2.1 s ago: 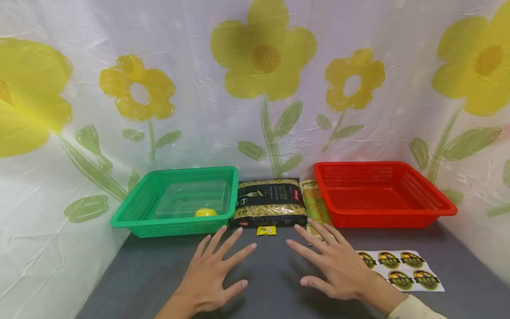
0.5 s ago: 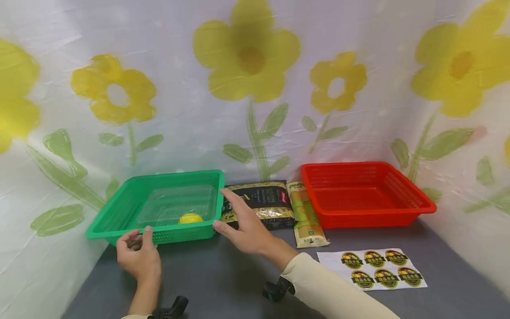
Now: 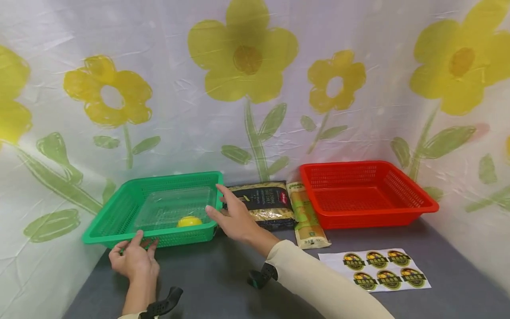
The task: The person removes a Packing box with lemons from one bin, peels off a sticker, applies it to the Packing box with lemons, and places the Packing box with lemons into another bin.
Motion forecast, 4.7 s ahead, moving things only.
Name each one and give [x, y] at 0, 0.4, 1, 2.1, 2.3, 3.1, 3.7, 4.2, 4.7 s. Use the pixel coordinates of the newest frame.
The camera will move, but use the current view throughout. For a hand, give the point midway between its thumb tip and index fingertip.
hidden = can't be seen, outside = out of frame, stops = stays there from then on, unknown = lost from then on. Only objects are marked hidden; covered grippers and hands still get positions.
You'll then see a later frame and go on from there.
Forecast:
clear plastic box with a lemon inside: [175, 207] [175, 207] [175, 207] [160, 207] [161, 205] [171, 195] [189, 197] [218, 204] [241, 213]
right hand: [206, 193] [196, 190] [194, 191] [189, 197] [190, 192] [206, 179] [227, 176] [253, 187] [273, 199]

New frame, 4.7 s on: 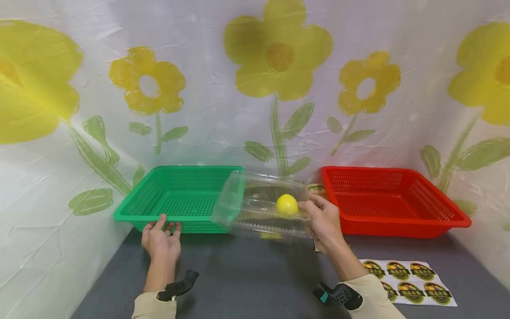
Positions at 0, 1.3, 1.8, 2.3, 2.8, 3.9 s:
clear plastic box with a lemon inside: [265, 206] [279, 250] stops
left hand: [156, 216] [158, 216] [163, 215] [189, 220] [233, 231] [236, 235]
right hand: [295, 197] [309, 235] [306, 237] [321, 230] [348, 239] [362, 262]

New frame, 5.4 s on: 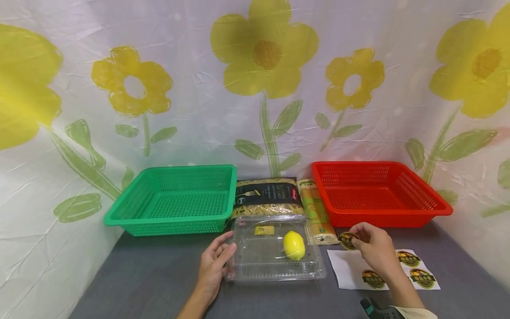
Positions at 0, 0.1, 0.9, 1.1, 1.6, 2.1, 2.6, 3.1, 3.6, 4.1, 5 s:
clear plastic box with a lemon inside: [275, 249] [275, 249] [272, 250] [271, 251] [271, 250] [271, 251] [272, 250] [274, 249] [277, 250] [275, 251] [296, 219]
round black and yellow fruit sticker: [347, 240] [342, 236] [282, 227] [278, 230] [273, 236] [273, 237] [275, 237] [274, 235] [274, 236] [273, 237] [291, 207]
left hand: [229, 236] [229, 235] [229, 236] [229, 236] [230, 237] [230, 236] [230, 236] [228, 235] [230, 238] [229, 242] [245, 218]
right hand: [343, 236] [337, 230] [277, 222] [273, 224] [268, 230] [268, 232] [277, 222] [323, 204] [384, 212] stops

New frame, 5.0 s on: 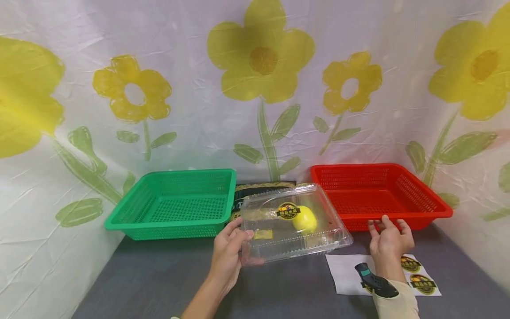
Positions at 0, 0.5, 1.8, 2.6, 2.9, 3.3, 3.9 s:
clear plastic box with a lemon inside: [292, 223] [323, 192] [363, 191] [360, 193] [361, 195] stops
round black and yellow fruit sticker: [288, 211] [315, 178] [362, 182] [362, 187] stops
left hand: [242, 222] [271, 192] [329, 184] [330, 188] [333, 191] [330, 190] [310, 191]

